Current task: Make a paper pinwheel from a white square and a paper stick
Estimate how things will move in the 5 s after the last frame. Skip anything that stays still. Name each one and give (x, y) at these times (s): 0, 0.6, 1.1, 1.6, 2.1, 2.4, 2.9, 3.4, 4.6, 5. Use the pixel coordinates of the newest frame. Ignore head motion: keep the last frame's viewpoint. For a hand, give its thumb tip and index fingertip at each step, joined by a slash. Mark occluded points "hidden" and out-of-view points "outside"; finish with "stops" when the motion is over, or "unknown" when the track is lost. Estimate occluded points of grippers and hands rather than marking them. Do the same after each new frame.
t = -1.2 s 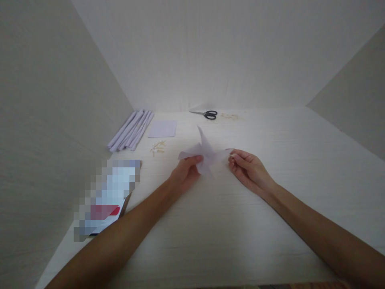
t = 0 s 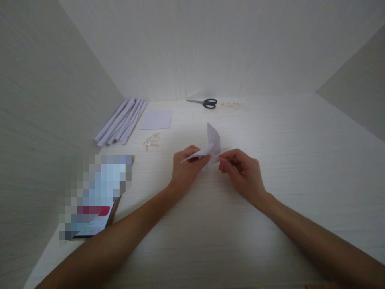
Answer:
left hand: (210, 155)/(206, 159) (211, 156)/(209, 161) (211, 157)/(213, 159) stops

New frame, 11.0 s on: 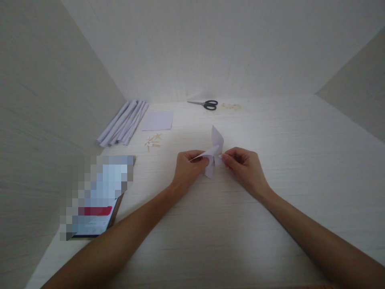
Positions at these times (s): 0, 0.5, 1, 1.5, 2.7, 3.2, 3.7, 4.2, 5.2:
right hand: (222, 156)/(224, 162) (223, 156)/(223, 163) (222, 157)/(224, 163) (222, 157)/(222, 164) (221, 159)/(219, 164) (220, 159)/(219, 163) (222, 161)/(216, 162) (222, 158)/(221, 162) (221, 158)/(219, 162)

